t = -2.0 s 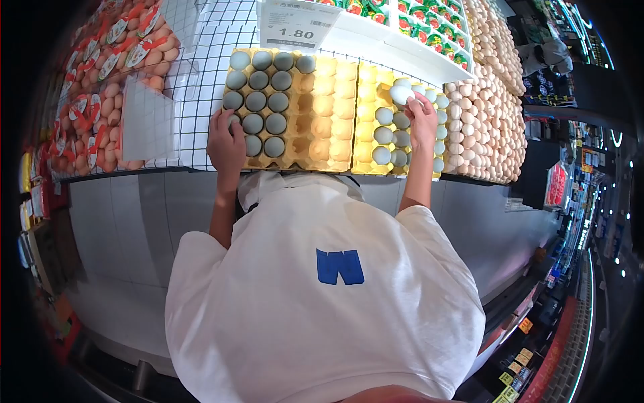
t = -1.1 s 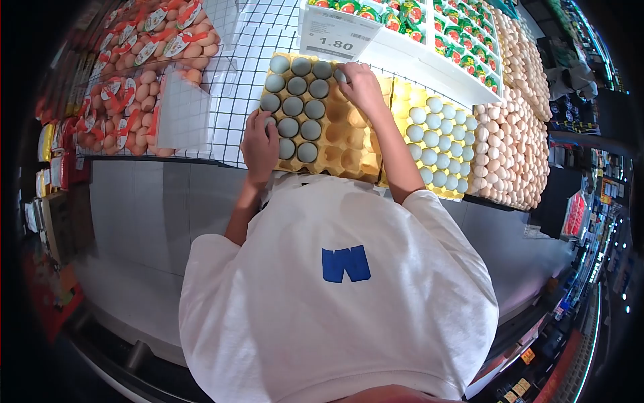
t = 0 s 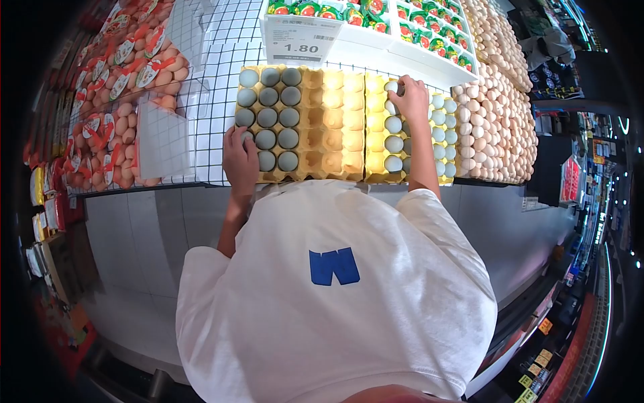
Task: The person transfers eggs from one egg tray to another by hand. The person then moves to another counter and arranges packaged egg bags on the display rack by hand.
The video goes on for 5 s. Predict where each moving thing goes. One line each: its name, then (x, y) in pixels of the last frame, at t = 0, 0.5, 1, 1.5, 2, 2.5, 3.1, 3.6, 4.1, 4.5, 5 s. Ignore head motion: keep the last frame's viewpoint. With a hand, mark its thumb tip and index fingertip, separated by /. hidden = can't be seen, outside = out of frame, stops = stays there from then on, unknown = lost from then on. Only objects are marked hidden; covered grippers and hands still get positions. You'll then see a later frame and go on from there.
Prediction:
pale blue egg: (291, 77) (291, 77) (296, 70) (372, 76) (376, 83) stops
pale blue egg: (291, 96) (291, 96) (291, 96) (291, 96) (291, 96) (291, 96) (301, 84) (389, 89) (376, 101) stops
right hand: (391, 92)/(399, 84) (303, 96)/(303, 82) (300, 76)/(295, 62) (380, 77)/(378, 66) (377, 89)/(379, 76) (322, 96)/(322, 83) (304, 91)/(302, 76) (393, 95)/(390, 75) (376, 109)/(383, 95) (351, 105)/(355, 95) (295, 126)/(283, 112)

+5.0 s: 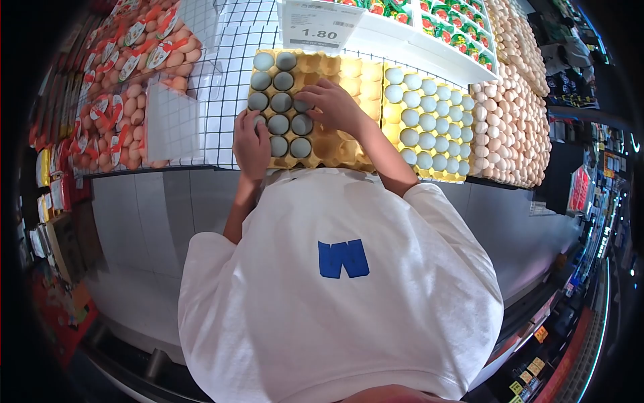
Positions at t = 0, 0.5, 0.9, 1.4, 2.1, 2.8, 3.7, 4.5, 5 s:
pale blue egg: (302, 103) (341, 85) (401, 91) (412, 98) (392, 111) stops
pale blue egg: (301, 124) (301, 124) (301, 124) (301, 124) (301, 124) (308, 117) (394, 130) (391, 135) (391, 135)
pale blue egg: (300, 147) (300, 147) (300, 147) (300, 147) (300, 147) (300, 147) (300, 147) (299, 148) (331, 127)
right hand: (310, 112)/(298, 98) (354, 85)/(348, 74) (408, 97)/(402, 78) (416, 97)/(420, 86) (389, 115)/(394, 103) (315, 123)/(309, 106) (394, 139)/(403, 126) (311, 158)/(303, 143) (341, 131)/(334, 112)

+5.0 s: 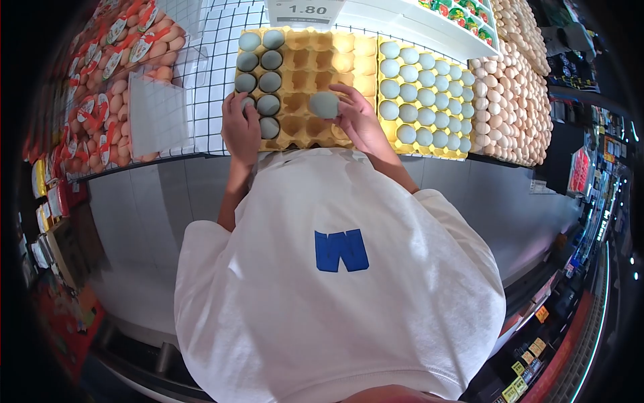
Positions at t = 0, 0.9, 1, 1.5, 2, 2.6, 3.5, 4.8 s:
pale blue egg: (324, 105) (388, 131) stops
pale blue egg: (269, 128) (269, 128) (269, 128) (269, 128) (267, 129) (295, 99) (365, 47) (366, 46)
pale blue egg: (268, 105) (268, 105) (268, 105) (268, 105) (268, 105) (268, 105) (268, 105) (365, 71)
right hand: (334, 108)/(326, 89) (389, 139)/(392, 125) (389, 139)/(393, 127) (282, 143)/(277, 130) (274, 140)/(267, 125) (307, 101)/(299, 81) (362, 52)/(367, 37) (375, 77)/(360, 56)

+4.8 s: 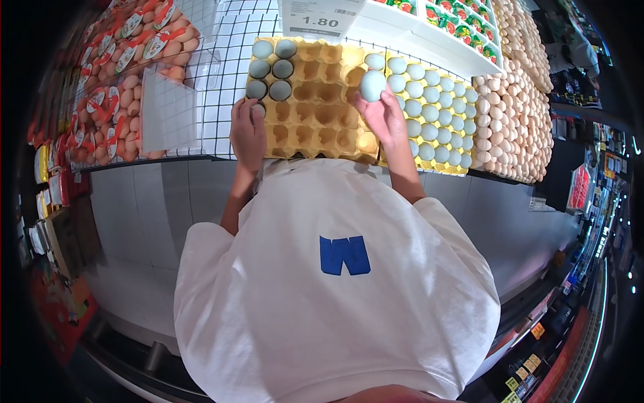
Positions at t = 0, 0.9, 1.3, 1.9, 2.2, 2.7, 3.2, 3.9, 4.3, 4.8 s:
pale blue egg: (280, 91) (280, 91) (280, 91) (297, 83) (368, 84) (371, 97) hidden hidden (370, 99) (370, 99)
pale blue egg: (283, 69) (283, 69) (283, 69) (283, 69) (283, 69) (283, 69) (283, 69) (331, 63) (377, 109) (369, 118)
right hand: (382, 92)/(369, 71) (372, 86)/(382, 76) (331, 88)/(335, 77) (302, 90)/(301, 71) (375, 87)/(365, 69) (370, 104)/(377, 90) (333, 83)/(337, 71) (335, 69)/(330, 49) (375, 115)/(384, 101) (364, 111)/(371, 101)

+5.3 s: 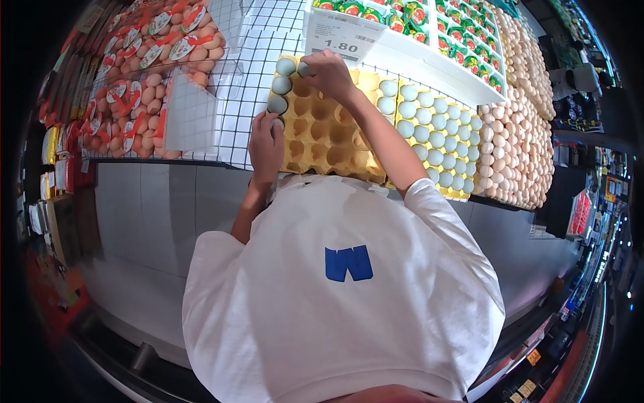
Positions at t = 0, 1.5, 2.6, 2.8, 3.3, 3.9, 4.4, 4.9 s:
pale blue egg: (305, 69) (376, 164) stops
pale blue egg: hidden (274, 147) (327, 111) (360, 99) (380, 78) (368, 82) stops
pale blue egg: (286, 66) (286, 66) (286, 66) (286, 66) (286, 66) (286, 66) (285, 67) (328, 56)
left hand: (277, 123)/(275, 114) (266, 122)/(271, 114) (254, 117)/(268, 111) (261, 116)/(268, 111) stops
right hand: (308, 77)/(306, 64) (356, 158)/(358, 145) (346, 104)/(325, 95) (374, 99)/(359, 87) (376, 85)/(383, 68) (368, 88)/(367, 73) (290, 72)/(281, 59) (336, 60)/(331, 44)

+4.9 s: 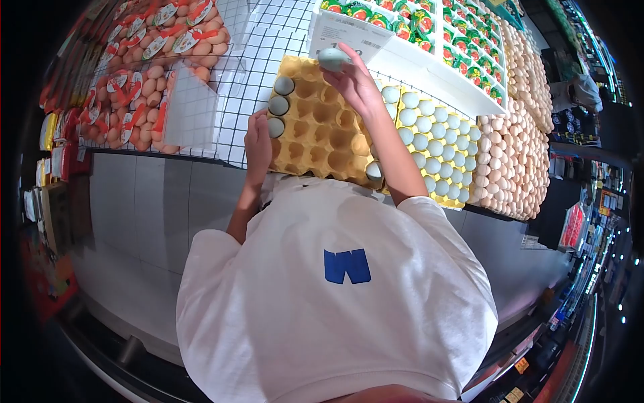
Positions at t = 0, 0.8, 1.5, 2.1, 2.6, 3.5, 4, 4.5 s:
pale blue egg: (333, 59) (369, 104) stops
pale blue egg: (284, 86) (284, 86) (284, 86) (355, 89) (370, 121) (364, 123) stops
pale blue egg: (278, 105) (278, 105) (278, 105) (278, 105) (278, 105) (276, 105) (359, 99) (366, 141)
right hand: (342, 64)/(337, 47) (366, 112)/(374, 95) (296, 94)/(293, 77) (361, 95)/(356, 76) (366, 128)/(378, 116) (281, 114)/(272, 102) (368, 107)/(359, 87) (362, 146)/(369, 132)

